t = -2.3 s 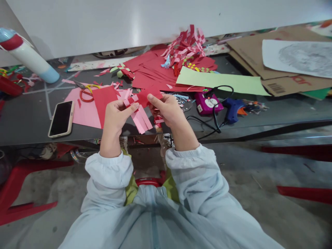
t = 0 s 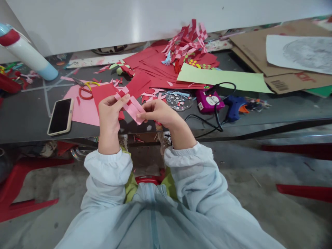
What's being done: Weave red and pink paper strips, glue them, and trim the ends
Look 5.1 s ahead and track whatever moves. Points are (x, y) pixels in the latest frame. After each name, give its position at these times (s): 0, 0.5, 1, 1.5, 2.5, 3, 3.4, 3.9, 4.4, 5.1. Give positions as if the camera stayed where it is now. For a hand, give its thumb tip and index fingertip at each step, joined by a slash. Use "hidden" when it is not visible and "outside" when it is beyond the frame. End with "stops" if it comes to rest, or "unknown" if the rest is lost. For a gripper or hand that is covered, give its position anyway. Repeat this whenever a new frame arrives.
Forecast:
red and pink woven paper strips: (130, 98) (139, 103) (136, 99) (137, 101) (137, 99) (133, 98) (133, 96) (129, 95) (127, 94) (134, 98)
left hand: (131, 96)/(127, 99) (141, 100)/(135, 107) (137, 98)/(132, 102) (138, 99)/(134, 100) (138, 99)/(132, 103) (134, 97)/(127, 105) (133, 94)/(124, 106) (129, 94)/(119, 106) (126, 91)/(117, 105) (134, 98)/(126, 107)
right hand: (133, 116)/(139, 118) (132, 115)/(138, 114) (135, 119)/(139, 118) (137, 103)/(147, 114) (134, 116)/(139, 116) (136, 105)/(140, 113) (137, 103)/(139, 109) (138, 105)/(141, 111) (142, 100)/(140, 106) (135, 111)/(146, 118)

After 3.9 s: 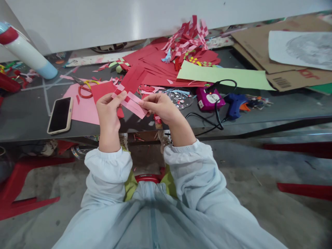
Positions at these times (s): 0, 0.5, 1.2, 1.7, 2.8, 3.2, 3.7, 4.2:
red and pink woven paper strips: (128, 93) (126, 92) (133, 96) (121, 94) (138, 102) (137, 101) (134, 99) (137, 102)
left hand: (128, 91)/(118, 104) (125, 89)/(116, 103) (133, 96)/(125, 105) (119, 93)/(109, 105) (137, 101)/(129, 108) (136, 101)/(130, 106) (134, 97)/(127, 104) (136, 99)/(127, 108)
right hand: (137, 103)/(140, 109) (141, 98)/(140, 104) (134, 109)/(145, 117) (134, 117)/(138, 121) (135, 101)/(136, 104) (133, 112)/(138, 109) (133, 114)/(139, 114) (130, 110)/(144, 115)

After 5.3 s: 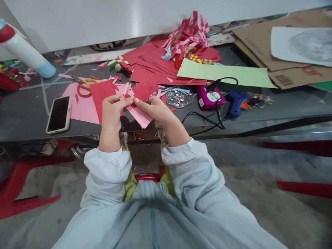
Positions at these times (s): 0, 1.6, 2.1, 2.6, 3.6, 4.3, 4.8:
red and pink woven paper strips: (136, 100) (137, 99) (123, 95) (123, 95) (116, 100) (129, 98) (123, 100)
left hand: (134, 98)/(126, 107) (136, 97)/(127, 107) (120, 92)/(110, 106) (122, 92)/(111, 106) (116, 97)/(103, 111) (128, 98)/(122, 106) (122, 97)/(115, 106)
right hand: (132, 99)/(145, 113) (132, 105)/(142, 113) (131, 119)/(135, 119) (132, 119)/(132, 119) (127, 118)/(126, 114) (127, 93)/(133, 98) (132, 86)/(138, 98)

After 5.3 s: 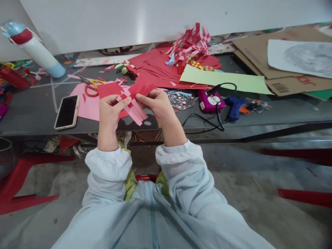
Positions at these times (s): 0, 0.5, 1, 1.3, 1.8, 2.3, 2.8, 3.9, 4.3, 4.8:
right hand: (134, 95)/(140, 101) (142, 89)/(147, 98) (145, 87)/(149, 95) (153, 79)/(155, 90) (149, 85)/(153, 91) (141, 94)/(145, 98) (137, 94)/(143, 101) (138, 98)/(144, 101) (149, 88)/(151, 92) (140, 96)/(143, 99)

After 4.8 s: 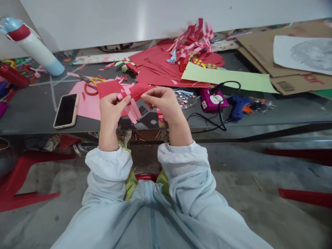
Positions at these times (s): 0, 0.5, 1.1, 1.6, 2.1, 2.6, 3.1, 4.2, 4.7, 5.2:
red and pink woven paper strips: (132, 98) (133, 98) (134, 98) (128, 95) (125, 94) (132, 98) (128, 96) (136, 100) (131, 98) (120, 96)
left hand: (130, 97)/(127, 103) (134, 98)/(128, 105) (134, 99)/(128, 106) (127, 94)/(124, 103) (122, 93)/(120, 101) (130, 95)/(126, 105) (125, 93)/(121, 102) (135, 99)/(129, 109) (128, 98)/(125, 105) (118, 93)/(113, 104)
right hand: (140, 94)/(143, 97) (136, 99)/(139, 102) (147, 90)/(149, 93) (137, 107)/(145, 114) (137, 102)/(148, 105) (132, 109)/(140, 115) (140, 121)/(143, 121) (136, 109)/(143, 113) (139, 119)/(143, 121) (141, 121)/(146, 122)

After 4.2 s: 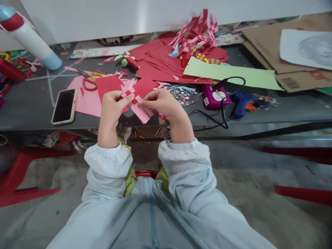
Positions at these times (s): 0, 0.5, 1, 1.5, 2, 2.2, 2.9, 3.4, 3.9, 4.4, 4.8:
red and pink woven paper strips: (136, 96) (130, 94) (120, 92) (128, 95) (120, 91) (116, 89) (122, 91) (119, 89) (139, 94) (142, 99) (140, 99)
left hand: (134, 95)/(128, 105) (127, 93)/(124, 100) (117, 88)/(112, 99) (128, 93)/(122, 103) (117, 88)/(113, 99) (112, 87)/(110, 97) (120, 86)/(116, 99) (115, 84)/(111, 98) (129, 97)/(133, 89) (125, 104)/(136, 92) (138, 100)/(134, 99)
right hand: (135, 105)/(143, 110) (139, 116)/(143, 118) (141, 118)/(146, 119) (135, 104)/(140, 108) (139, 116)/(143, 117) (140, 116)/(144, 120) (136, 110)/(139, 113) (140, 114)/(140, 117) (149, 73)/(137, 96) (141, 94)/(146, 97) (139, 93)/(145, 98)

